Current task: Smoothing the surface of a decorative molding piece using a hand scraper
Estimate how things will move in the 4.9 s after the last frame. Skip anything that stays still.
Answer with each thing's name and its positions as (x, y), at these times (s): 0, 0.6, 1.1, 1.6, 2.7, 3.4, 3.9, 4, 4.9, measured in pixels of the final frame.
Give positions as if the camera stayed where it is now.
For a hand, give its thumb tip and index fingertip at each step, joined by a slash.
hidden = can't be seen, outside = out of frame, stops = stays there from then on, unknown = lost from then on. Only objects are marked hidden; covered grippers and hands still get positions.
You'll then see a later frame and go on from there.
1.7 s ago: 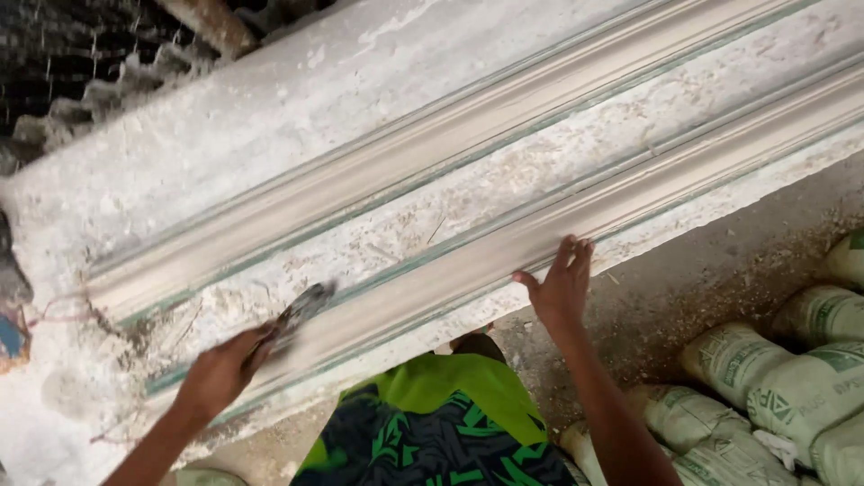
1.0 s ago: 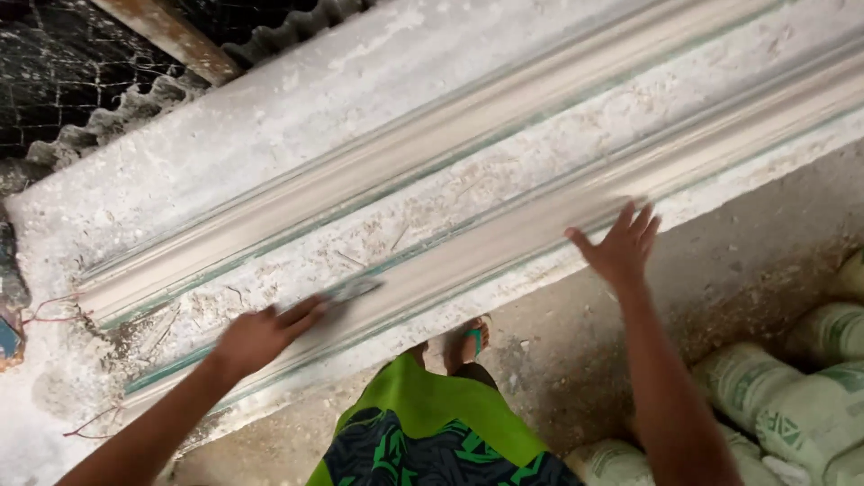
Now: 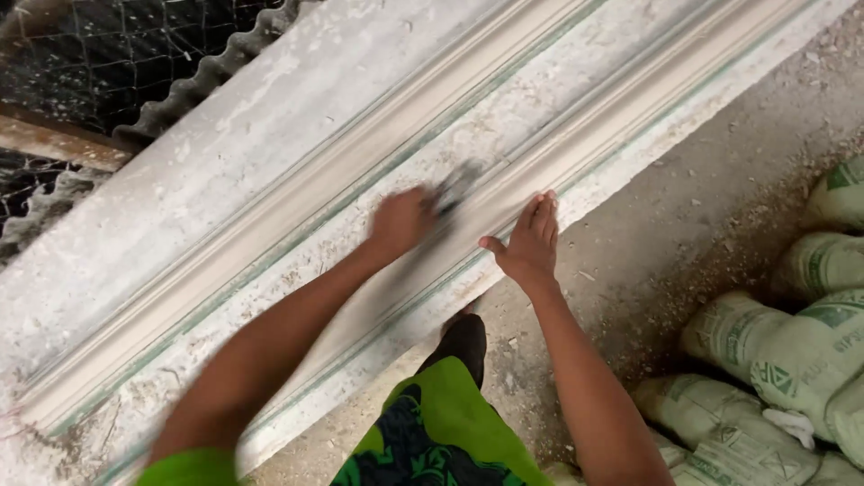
metal hand scraper with purple handle: (443, 198) (433, 224) (440, 200) (558, 108) (593, 70) (645, 53) outside outside outside
left hand: (430, 215)/(429, 205) (403, 251)/(438, 226) (435, 215)/(435, 203) (535, 133)/(545, 112) (593, 86)/(588, 72) (602, 89)/(660, 44) (717, 1)/outside (696, 12)/(680, 10) outside
right hand: (476, 240)/(537, 198) (478, 244)/(538, 199) (588, 152)/(649, 114) (597, 129)/(657, 94) outside outside outside outside outside

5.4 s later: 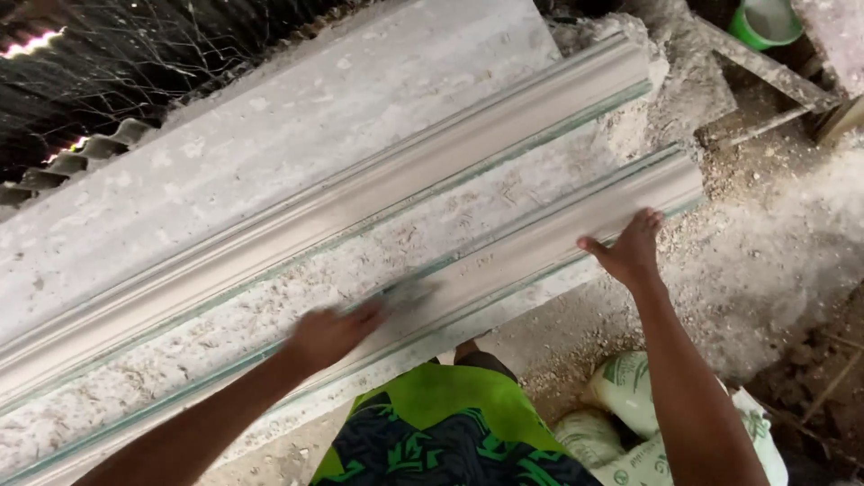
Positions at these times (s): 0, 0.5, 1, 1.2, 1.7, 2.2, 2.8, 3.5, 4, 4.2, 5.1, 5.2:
metal hand scraper with purple handle: (389, 301) (402, 293) (462, 259) (546, 220) (578, 201) (618, 173) (440, 278) outside outside outside outside outside
left hand: (370, 330)/(384, 312) (364, 314)/(406, 297) (422, 286)/(460, 268) (510, 249)/(549, 229) (546, 222)/(580, 208) (614, 178)/(608, 169) (441, 316)/(434, 284) outside outside outside outside outside
right hand: (570, 243)/(646, 212) (574, 240)/(648, 212) (575, 240)/(651, 210) (574, 241)/(649, 211) (579, 236)/(646, 206) (580, 239)/(647, 206) (585, 237)/(649, 207) outside outside outside outside outside

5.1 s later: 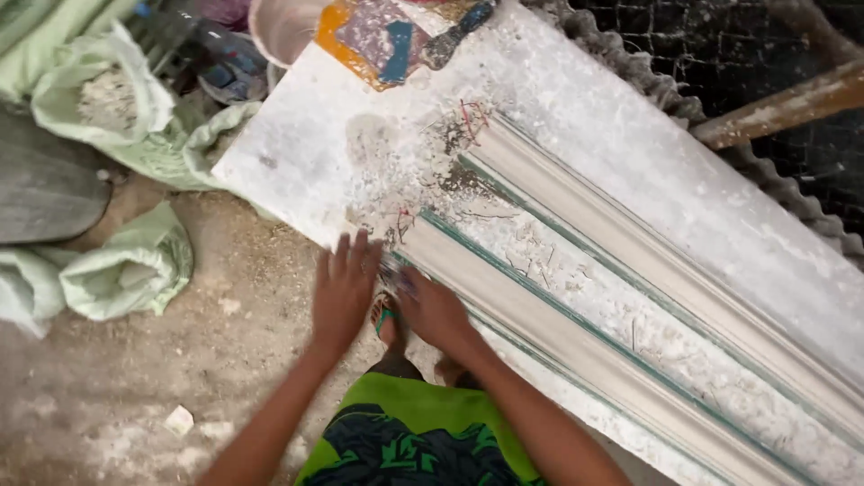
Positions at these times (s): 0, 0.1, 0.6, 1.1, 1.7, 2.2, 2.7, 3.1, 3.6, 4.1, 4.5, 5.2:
metal hand scraper with purple handle: (397, 278) (424, 298) (391, 274) (481, 328) (592, 390) (475, 326) (573, 380) (699, 466) (642, 447) outside outside outside
left hand: (366, 278)/(375, 254) (406, 319)/(401, 296) (375, 285)/(382, 272) (460, 324)/(474, 319) (543, 391)/(562, 388) (432, 305)/(484, 344) (546, 377)/(558, 369) (670, 460)/(691, 458) (616, 439)/(644, 459) outside outside outside
right hand: (405, 302)/(405, 277) (429, 329)/(437, 304) (528, 408)/(518, 396) (543, 419)/(542, 408) (534, 393)/(526, 383) (555, 415)/(545, 397) (653, 485)/(628, 464) outside/(638, 458) outside/(670, 474) outside outside outside

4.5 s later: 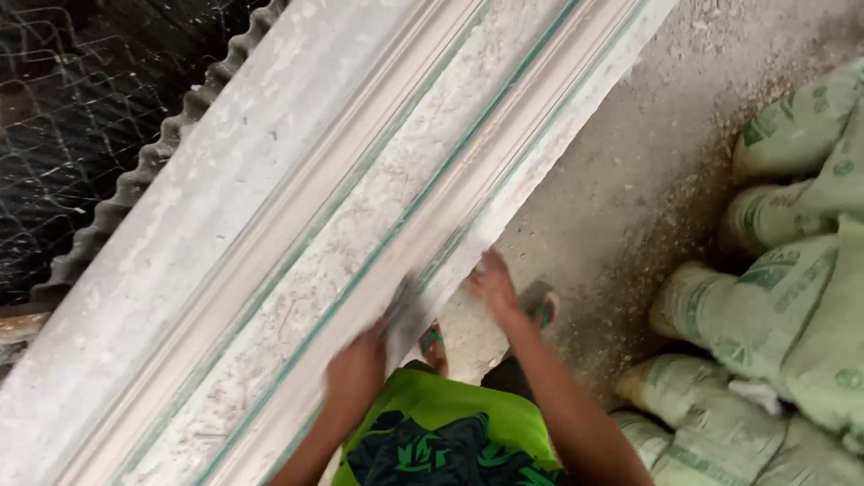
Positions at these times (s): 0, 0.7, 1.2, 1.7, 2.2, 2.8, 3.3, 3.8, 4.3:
metal hand scraper with purple handle: (393, 308) (476, 242) (624, 35) outside (614, 33) outside outside outside outside
left hand: (388, 338)/(392, 313) (456, 273)/(488, 241) (621, 60)/(609, 58) outside (622, 42)/(607, 45) outside outside outside outside
right hand: (489, 256)/(489, 252) (587, 109)/(575, 124) (667, 72)/(646, 88) (682, 6)/(653, 41) outside/(677, 8) outside outside outside outside

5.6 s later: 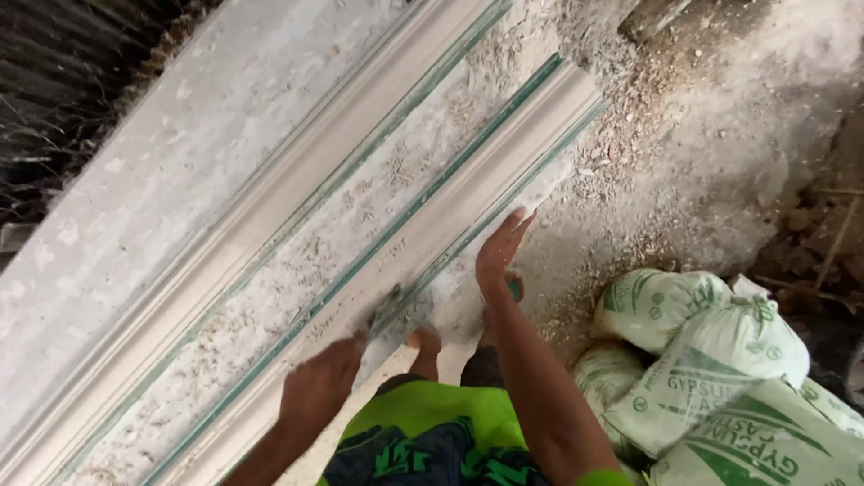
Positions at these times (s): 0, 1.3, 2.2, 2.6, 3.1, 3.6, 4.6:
metal hand scraper with purple handle: (374, 319) (522, 191) outside outside outside outside outside
left hand: (369, 351)/(370, 331) (521, 212)/(518, 193) outside outside outside outside outside
right hand: (513, 235)/(533, 218) (583, 150)/(562, 145) (470, 314)/(462, 313) outside outside outside outside

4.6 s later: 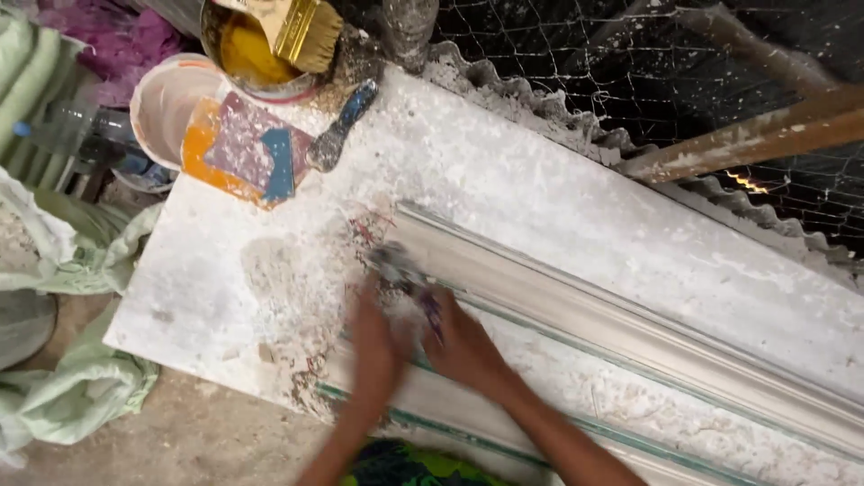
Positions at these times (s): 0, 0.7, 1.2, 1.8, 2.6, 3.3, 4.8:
metal hand scraper with purple handle: (412, 283) (397, 259) (454, 285) (603, 351) (610, 356) (745, 415) outside
left hand: (405, 328)/(387, 291) (394, 268)/(387, 255) (443, 294)/(451, 285) (581, 349)/(590, 344) (596, 372)/(606, 362) (734, 425)/(736, 409) outside
right hand: (412, 332)/(423, 286) (661, 430)/(676, 414) (651, 427)/(667, 413) (657, 430)/(673, 417) (665, 435)/(682, 424) outside outside

